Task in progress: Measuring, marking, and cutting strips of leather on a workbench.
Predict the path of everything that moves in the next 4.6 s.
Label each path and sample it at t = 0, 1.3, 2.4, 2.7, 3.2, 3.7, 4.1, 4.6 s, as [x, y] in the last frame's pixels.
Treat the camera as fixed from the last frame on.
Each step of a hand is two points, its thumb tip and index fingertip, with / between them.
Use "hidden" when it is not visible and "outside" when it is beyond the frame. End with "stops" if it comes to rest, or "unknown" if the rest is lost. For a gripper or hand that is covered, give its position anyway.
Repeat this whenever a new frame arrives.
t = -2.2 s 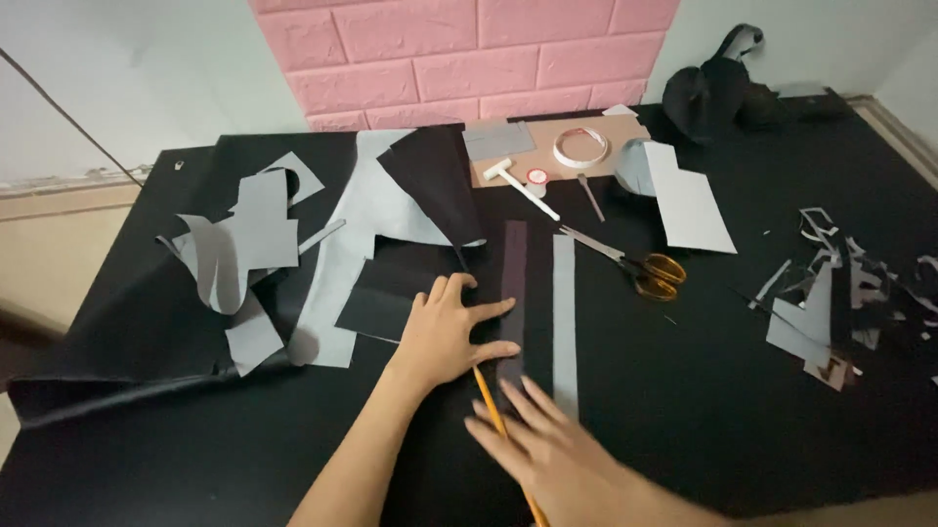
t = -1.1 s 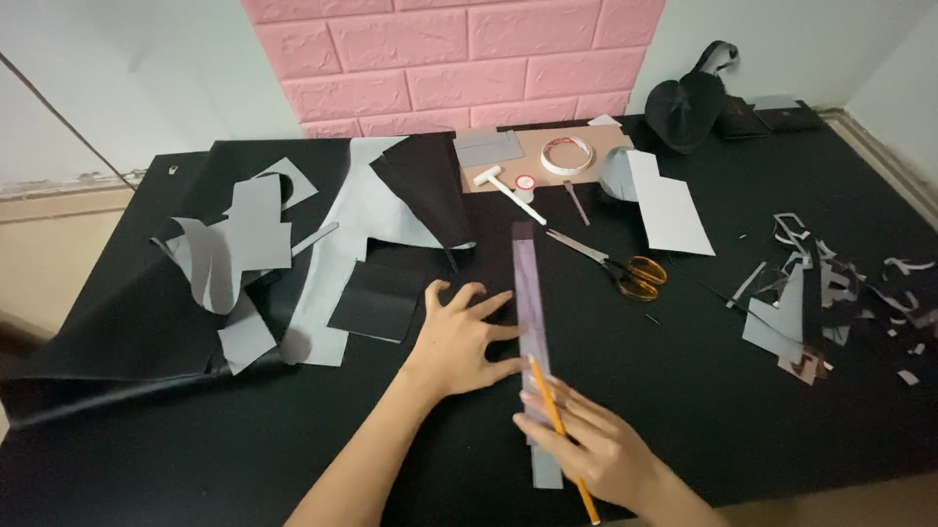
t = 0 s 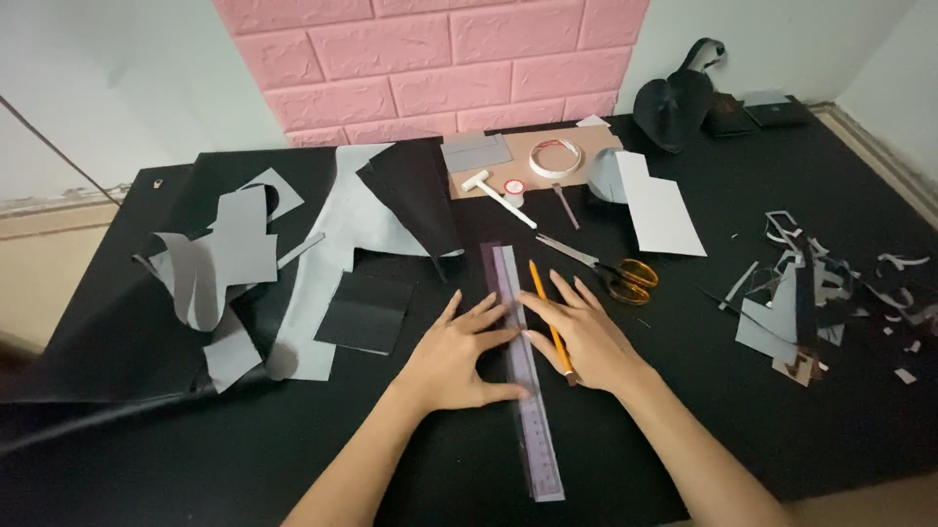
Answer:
left hand: [531, 403]/[520, 333] [535, 409]/[516, 306] stops
right hand: [528, 331]/[516, 295] [550, 324]/[526, 297] [538, 324]/[524, 298] stops

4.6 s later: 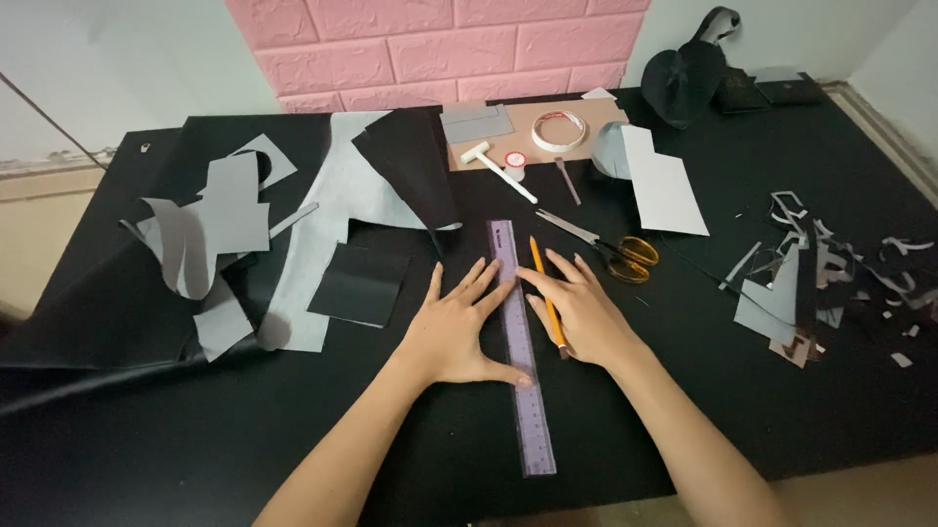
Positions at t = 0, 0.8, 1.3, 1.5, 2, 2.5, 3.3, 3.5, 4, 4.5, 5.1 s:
orange pencil: [548, 297] [549, 297] [551, 296] [567, 284] [599, 257] [557, 250] [555, 245] [555, 245] [553, 244] [557, 244] [553, 252]
right hand: [530, 300]/[519, 276] [534, 300]/[522, 276] [537, 300]/[524, 276] [545, 280]/[530, 259] [583, 235]/[582, 245] [529, 236]/[536, 239] [532, 228]/[534, 235] [531, 228]/[534, 237] [528, 231]/[528, 237] stops

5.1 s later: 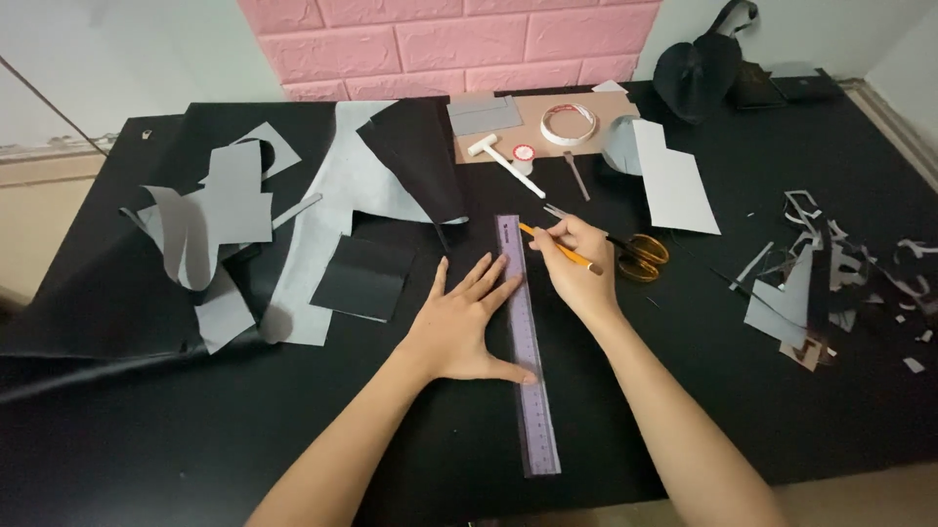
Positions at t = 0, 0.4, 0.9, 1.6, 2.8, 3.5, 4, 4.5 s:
translucent purple ruler: [523, 337] [523, 340] [522, 346] hidden [522, 360] [524, 362] [529, 363] [454, 347]
orange pencil: [561, 249] [572, 265] [579, 284] [584, 320] [601, 370] [611, 417] [623, 479] [684, 396]
right hand: [537, 233]/[536, 238] [546, 259]/[540, 267] [555, 276]/[548, 288] [555, 309]/[553, 322] [568, 356]/[572, 380] [576, 402]/[589, 428] [571, 457]/[612, 479] [641, 362]/[651, 356]

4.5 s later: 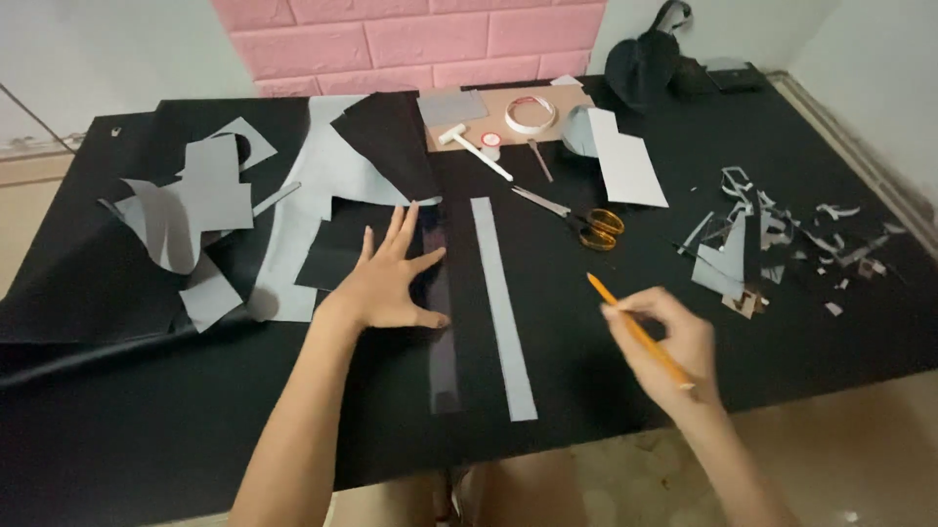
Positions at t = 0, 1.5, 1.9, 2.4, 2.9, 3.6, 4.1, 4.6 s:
orange pencil: [640, 334] [541, 240] [534, 224] stops
long black leather strip with gray backing: [500, 305] [505, 293] [452, 262] [447, 264] [453, 273] [485, 270] [467, 279] [477, 241]
left hand: [453, 327]/[447, 252] [525, 362]/[533, 319] [389, 210]/[449, 221] [399, 204]/[418, 190] [411, 211]/[431, 213] [473, 240]/[454, 234] [442, 237]/[445, 251] [422, 225]/[419, 218]
right hand: [604, 312]/[612, 306] [563, 226]/[550, 216] [485, 277]/[479, 255] [496, 309]/[485, 295] [497, 272]/[493, 266] [468, 254]/[463, 237] [461, 306]/[457, 262] [502, 254]/[501, 243]

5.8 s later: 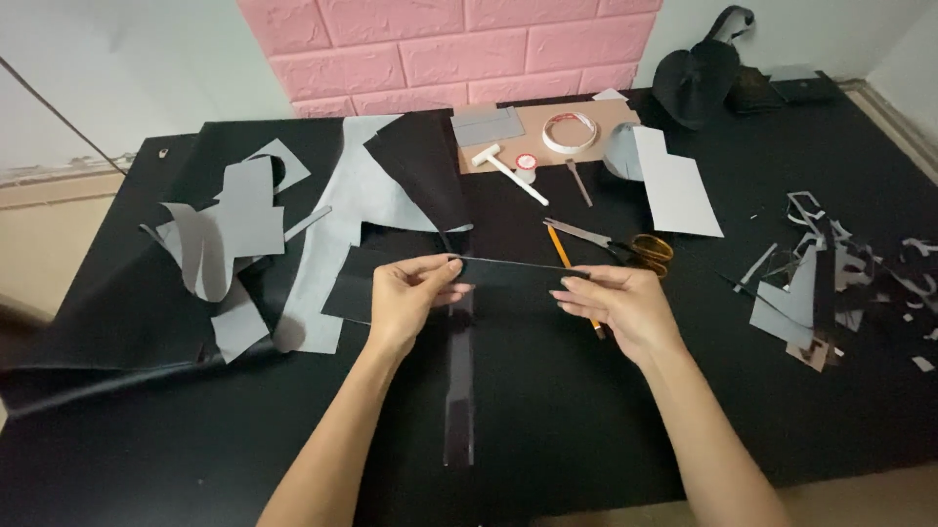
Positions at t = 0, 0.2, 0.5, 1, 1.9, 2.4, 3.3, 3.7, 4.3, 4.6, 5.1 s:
long black leather strip with gray backing: [513, 275] [511, 273] [511, 277] [510, 278] [506, 258] [488, 277] [478, 273] [479, 274] [478, 274] [477, 273] [454, 314]
left hand: [463, 261]/[452, 254] [462, 261]/[453, 255] [461, 261]/[453, 255] [459, 262]/[452, 252] [506, 283]/[474, 257] [509, 279]/[515, 296] [441, 255]/[445, 248] [433, 257]/[439, 248] [426, 256]/[427, 247] [425, 248]/[421, 261] [409, 242]/[417, 269]
right hand: [563, 283]/[565, 269] [562, 283]/[566, 268] [563, 287]/[567, 271] [566, 284]/[566, 273] [558, 277]/[555, 267] [534, 289]/[531, 280] [522, 296]/[519, 284] [524, 296]/[521, 283] [523, 299]/[520, 283] [521, 300]/[519, 283] [500, 339]/[480, 332]

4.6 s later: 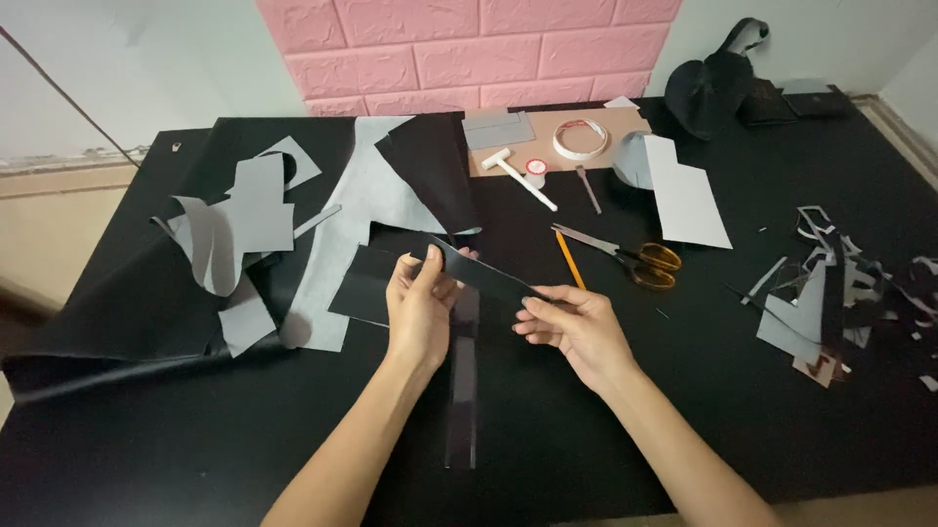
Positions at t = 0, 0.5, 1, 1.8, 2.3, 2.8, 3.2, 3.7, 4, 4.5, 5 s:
long black leather strip with gray backing: [484, 277] [460, 317] [450, 327] [444, 344] [464, 348] [450, 334] [459, 324] [493, 312] stops
left hand: [433, 250]/[428, 263] [417, 244]/[425, 271] [404, 254]/[429, 240] [333, 266]/[434, 269] [386, 252]/[419, 318] [414, 257]/[432, 314] [489, 345]/[465, 295] [482, 311]/[488, 282] [488, 305]/[498, 295] [493, 306]/[499, 291] [480, 338]/[485, 317]
right hand: [528, 306]/[525, 289] [506, 344]/[486, 336] [504, 346]/[484, 347] [501, 349]/[482, 350] [505, 338]/[486, 343] [510, 324]/[494, 305] [463, 345]/[464, 321] [498, 312]/[490, 309] [510, 310]/[502, 304] [517, 306]/[508, 302] [535, 297]/[527, 291]

